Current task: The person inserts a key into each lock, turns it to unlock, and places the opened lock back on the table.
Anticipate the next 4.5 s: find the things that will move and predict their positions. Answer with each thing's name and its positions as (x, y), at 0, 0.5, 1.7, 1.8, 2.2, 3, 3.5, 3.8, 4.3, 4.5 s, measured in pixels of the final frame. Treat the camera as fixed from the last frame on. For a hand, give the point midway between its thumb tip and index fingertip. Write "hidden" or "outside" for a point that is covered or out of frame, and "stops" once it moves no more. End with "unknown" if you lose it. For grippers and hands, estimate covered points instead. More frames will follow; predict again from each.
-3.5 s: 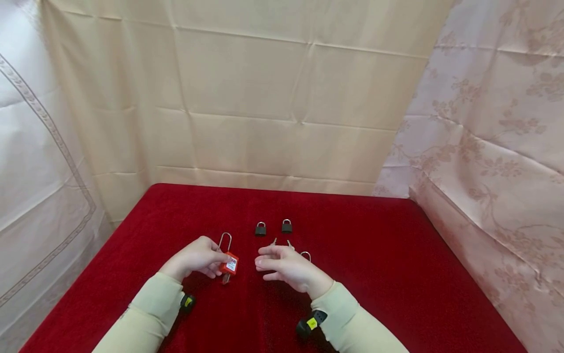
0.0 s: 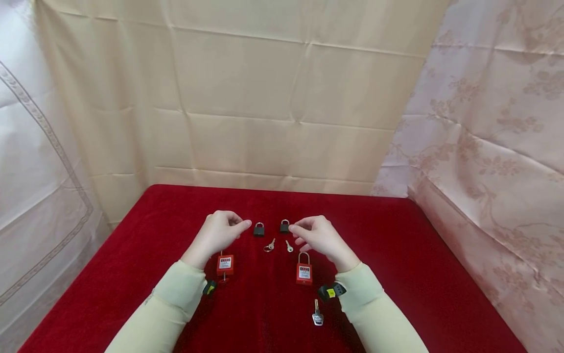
small silver key on a ring: (271, 245) (271, 245) (269, 246) (269, 247) (268, 246) (276, 228) (288, 216) (297, 216) (302, 221) (303, 220)
right hand: (291, 230) (282, 240) (272, 247) (270, 248) (270, 247) (276, 233) (289, 221) (297, 223) (302, 227) (303, 227)

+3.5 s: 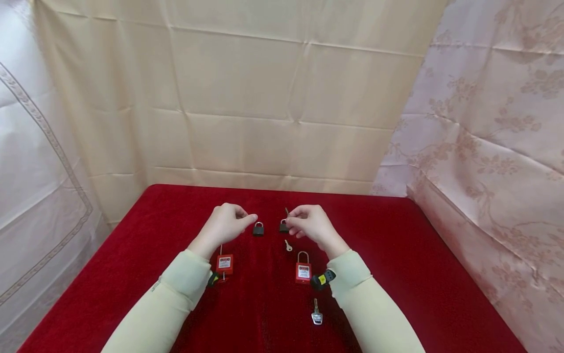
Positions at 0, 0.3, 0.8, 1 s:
small silver key on a ring: (287, 216) (296, 216) (301, 220) (302, 219)
right hand: (288, 221) (296, 222) (301, 226) (302, 226)

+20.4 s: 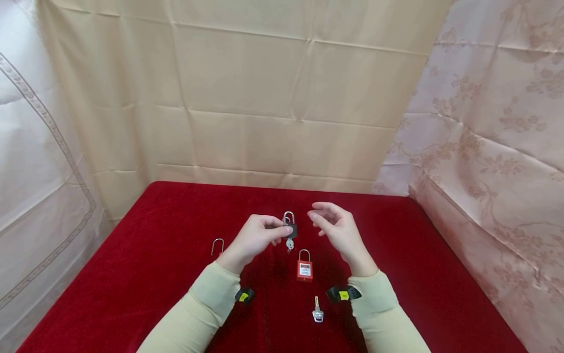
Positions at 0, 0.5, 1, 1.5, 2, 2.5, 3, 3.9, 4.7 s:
small black padlock: (290, 228) (295, 236) (296, 240) (296, 241) (296, 241) (299, 242) (301, 246) stops
small silver key on a ring: (290, 243) (292, 250) (293, 254) (292, 256) (292, 255) (294, 256) (295, 261) stops
left hand: (291, 231) (296, 239) (297, 241) (297, 243) (297, 243) (299, 244) (300, 249) stops
right hand: (312, 211) (306, 217) (301, 224) (301, 225) (301, 224) (304, 222) (301, 230) stops

